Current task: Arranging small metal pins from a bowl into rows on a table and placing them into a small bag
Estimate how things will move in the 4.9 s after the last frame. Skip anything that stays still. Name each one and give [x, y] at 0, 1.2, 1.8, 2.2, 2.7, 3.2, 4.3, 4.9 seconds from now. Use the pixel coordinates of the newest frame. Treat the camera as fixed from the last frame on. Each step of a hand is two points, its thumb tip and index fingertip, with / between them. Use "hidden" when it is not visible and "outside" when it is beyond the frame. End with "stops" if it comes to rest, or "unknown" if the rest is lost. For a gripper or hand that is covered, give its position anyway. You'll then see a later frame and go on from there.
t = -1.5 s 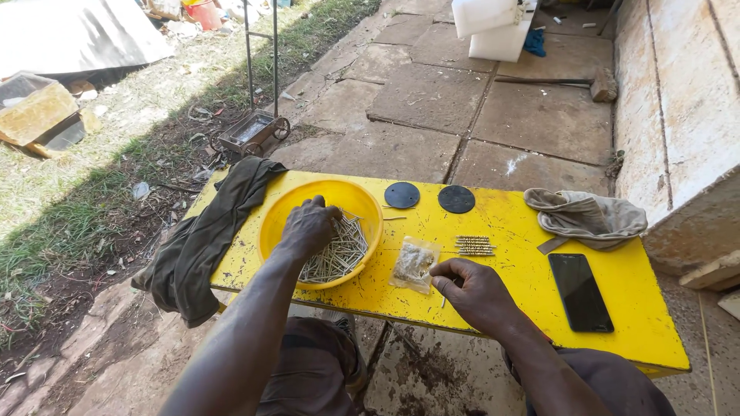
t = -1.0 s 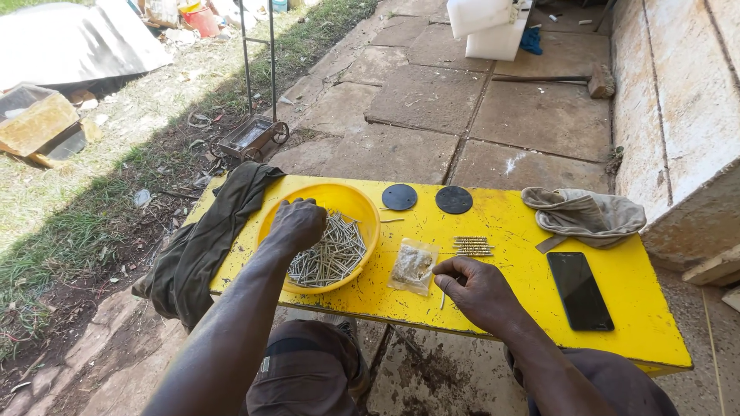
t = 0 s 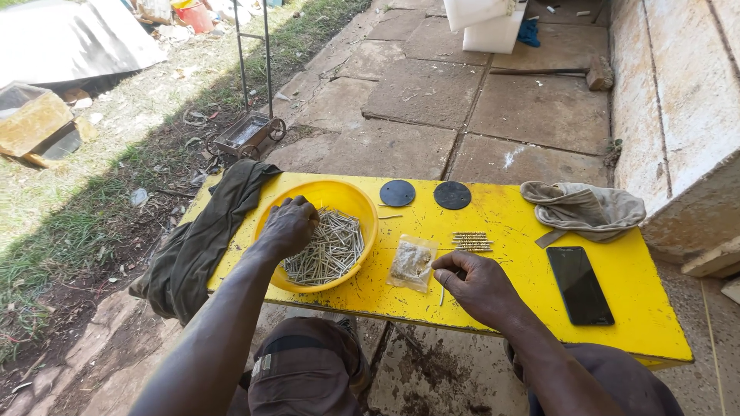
thin metal pin: hidden [447, 263] [439, 269] [439, 270] stops
left hand: [317, 223]/[316, 223] [419, 270]/[420, 268] [423, 275]/[426, 262] [422, 271]/[427, 263] [429, 269]/[430, 266] [425, 266]/[433, 262] [420, 276]/[424, 276] [420, 264]/[420, 266]
right hand: [441, 268]/[433, 268] [459, 275]/[457, 268] [457, 274]/[450, 272] [454, 275]/[448, 275] [451, 274]/[446, 275] [450, 269]/[444, 271] [450, 280]/[443, 280] [450, 275]/[444, 275]

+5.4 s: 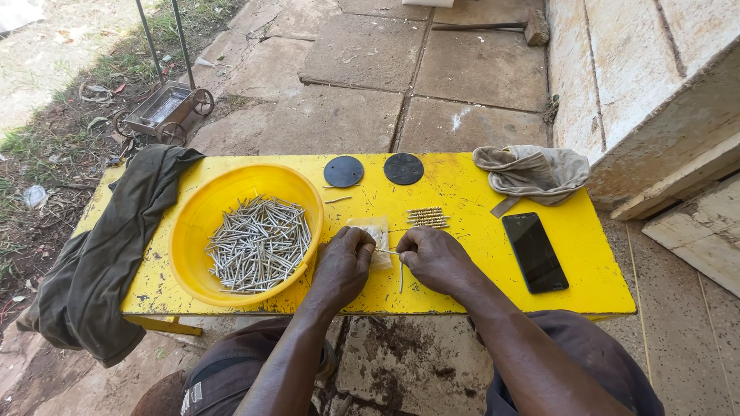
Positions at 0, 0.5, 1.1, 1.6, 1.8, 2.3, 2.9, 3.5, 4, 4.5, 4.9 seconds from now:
thin metal pin: [387, 251] [385, 243] [385, 242] [385, 244] [387, 243] stops
left hand: [369, 244]/[372, 247] [364, 235]/[372, 235] [367, 235]/[374, 234] [371, 236]/[376, 235] [375, 235]/[378, 235] [381, 252]/[381, 246] [382, 249]/[385, 252] [381, 259]/[380, 254] [380, 242]/[381, 234] [379, 241]/[381, 232] [372, 245]/[379, 229]

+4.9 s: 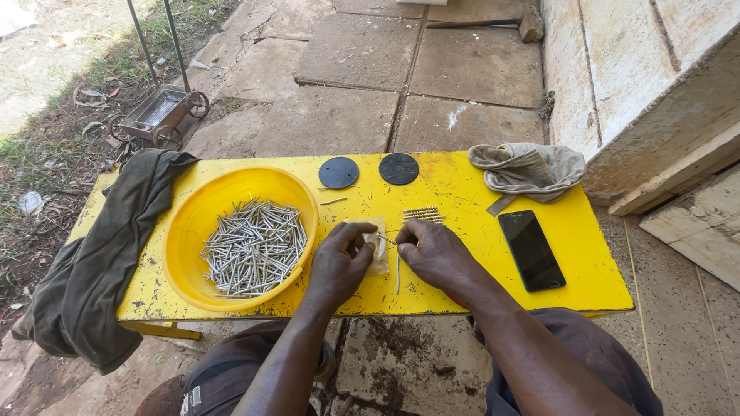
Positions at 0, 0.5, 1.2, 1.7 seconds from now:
left hand: [368, 245]/[374, 230] [365, 250]/[367, 243] [366, 253]/[367, 251] [383, 251]/[379, 246]

